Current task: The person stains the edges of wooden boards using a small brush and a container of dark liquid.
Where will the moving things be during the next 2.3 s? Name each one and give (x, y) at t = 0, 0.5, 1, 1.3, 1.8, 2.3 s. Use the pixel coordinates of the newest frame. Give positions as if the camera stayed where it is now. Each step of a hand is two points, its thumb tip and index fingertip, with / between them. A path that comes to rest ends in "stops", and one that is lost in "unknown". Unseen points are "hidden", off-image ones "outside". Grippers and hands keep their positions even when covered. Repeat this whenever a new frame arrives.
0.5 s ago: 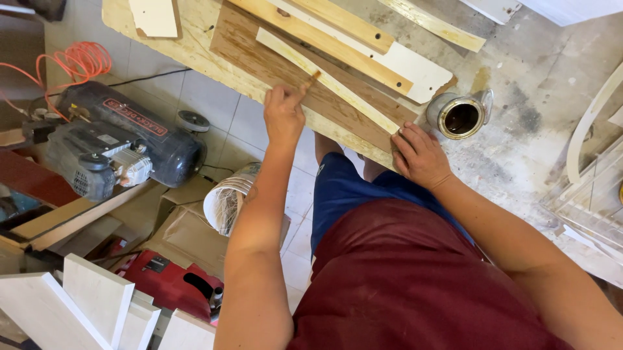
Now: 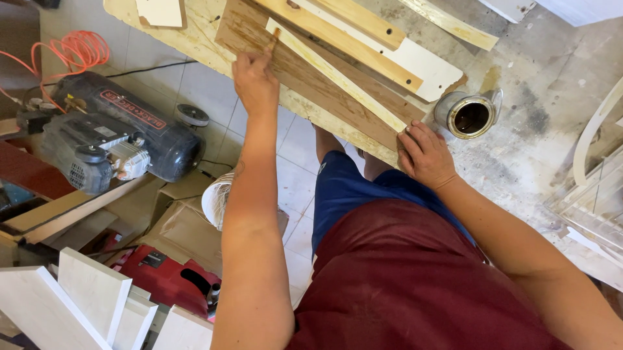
small wooden-handled brush: (273, 41) (317, 76) (371, 119) (383, 127) (358, 126) (245, 69)
thin pale edging strip: (337, 75) (337, 75) (337, 75) (337, 75) (337, 75) (351, 87)
left hand: (259, 64)/(272, 57) (306, 89)/(313, 92) (362, 129)/(368, 128) (373, 137)/(380, 134) (337, 136)/(347, 130) (262, 81)/(250, 83)
right hand: (401, 148)/(400, 134) (399, 150)/(398, 134) (400, 149)/(398, 135) (399, 148)/(398, 135) (399, 148)/(403, 132) (398, 140)/(429, 116)

